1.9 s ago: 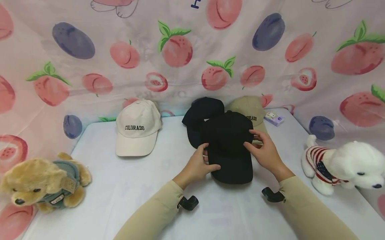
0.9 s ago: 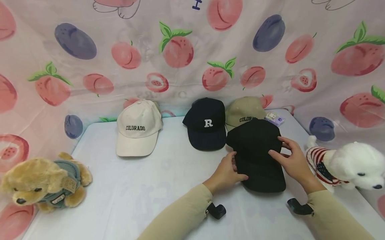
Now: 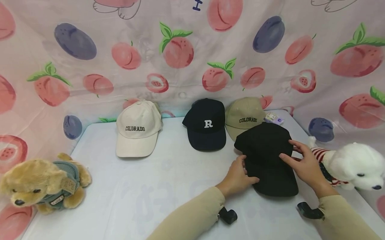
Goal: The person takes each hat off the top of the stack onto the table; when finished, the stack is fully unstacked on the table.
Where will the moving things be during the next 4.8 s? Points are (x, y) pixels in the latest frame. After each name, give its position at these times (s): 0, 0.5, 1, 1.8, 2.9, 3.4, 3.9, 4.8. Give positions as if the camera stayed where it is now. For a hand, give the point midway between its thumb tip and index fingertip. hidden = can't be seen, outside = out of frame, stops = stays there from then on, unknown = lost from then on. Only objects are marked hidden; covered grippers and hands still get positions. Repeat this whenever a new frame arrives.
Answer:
plain black cap: (267, 158) (277, 163) (280, 170) (269, 163) (275, 158) stops
left hand: (253, 167) (260, 173) (263, 179) (255, 172) (264, 171) (251, 165) (216, 155) (168, 160)
right hand: (286, 147) (295, 152) (297, 157) (286, 152) (290, 149) (291, 148) (277, 144) (233, 148)

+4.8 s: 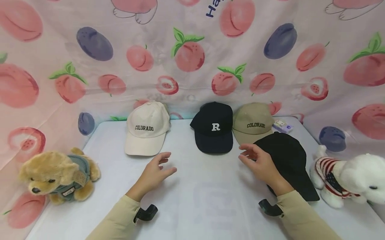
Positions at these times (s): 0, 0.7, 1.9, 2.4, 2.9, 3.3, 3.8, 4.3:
white COLORADO cap: (147, 129) (147, 129) (147, 129) (150, 130) (153, 132) (152, 133) (153, 135) (153, 136)
left hand: (174, 160) (143, 147) (135, 140) unknown
right hand: (240, 152) (212, 149) (177, 134) (178, 134) (179, 134) (175, 130) (169, 123) (166, 123)

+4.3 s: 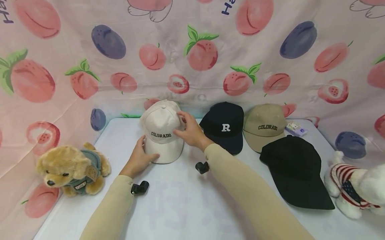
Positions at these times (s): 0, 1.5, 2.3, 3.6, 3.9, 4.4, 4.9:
white COLORADO cap: (163, 134) (173, 141) (189, 146) (217, 162) (223, 166) (233, 173) (240, 175)
left hand: (153, 144) (160, 148) (173, 154) (197, 171) (203, 176) (212, 183) (219, 186)
right hand: (176, 122) (185, 123) (203, 126) (233, 142) (241, 146) (250, 150) (257, 153)

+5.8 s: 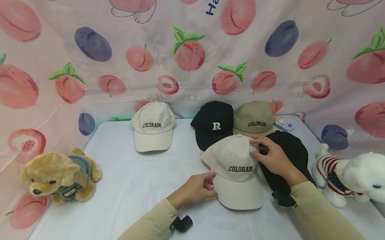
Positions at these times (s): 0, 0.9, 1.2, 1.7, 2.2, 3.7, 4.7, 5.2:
left hand: (218, 184) (221, 184) (216, 179) (199, 166) (187, 161) (146, 148) (143, 140) (144, 139)
right hand: (251, 147) (251, 145) (251, 144) (249, 139) (240, 140) (200, 137) (185, 136) (182, 135)

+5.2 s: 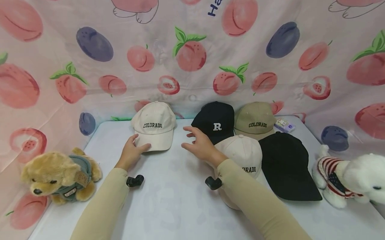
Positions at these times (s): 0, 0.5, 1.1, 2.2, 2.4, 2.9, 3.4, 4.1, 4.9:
white COLORADO cap: (154, 127) (152, 128) (155, 131) (156, 132) (157, 132) (162, 135) (169, 142) (174, 154) (177, 168)
left hand: (144, 139) (145, 142) (147, 144) (149, 144) (149, 144) (152, 149) (156, 154) (160, 164) (162, 171)
right hand: (183, 136) (181, 137) (180, 135) (168, 124) (168, 123) (175, 124) (182, 130) (188, 141) (193, 147)

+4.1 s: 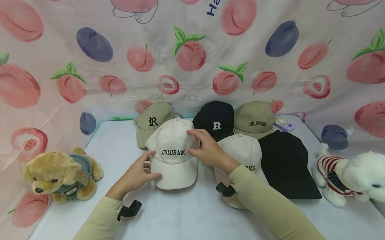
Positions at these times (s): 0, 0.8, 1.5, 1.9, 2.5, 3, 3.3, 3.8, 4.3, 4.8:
white COLORADO cap: (174, 153) (177, 167) (178, 171) (179, 174) (181, 177) (182, 181) (182, 185) (183, 186) (182, 182) (182, 182)
left hand: (160, 163) (162, 170) (162, 173) (163, 175) (164, 171) (167, 176) (167, 181) (168, 180) (166, 170) (168, 171)
right hand: (188, 141) (193, 146) (192, 148) (191, 149) (192, 151) (192, 153) (194, 154) stops

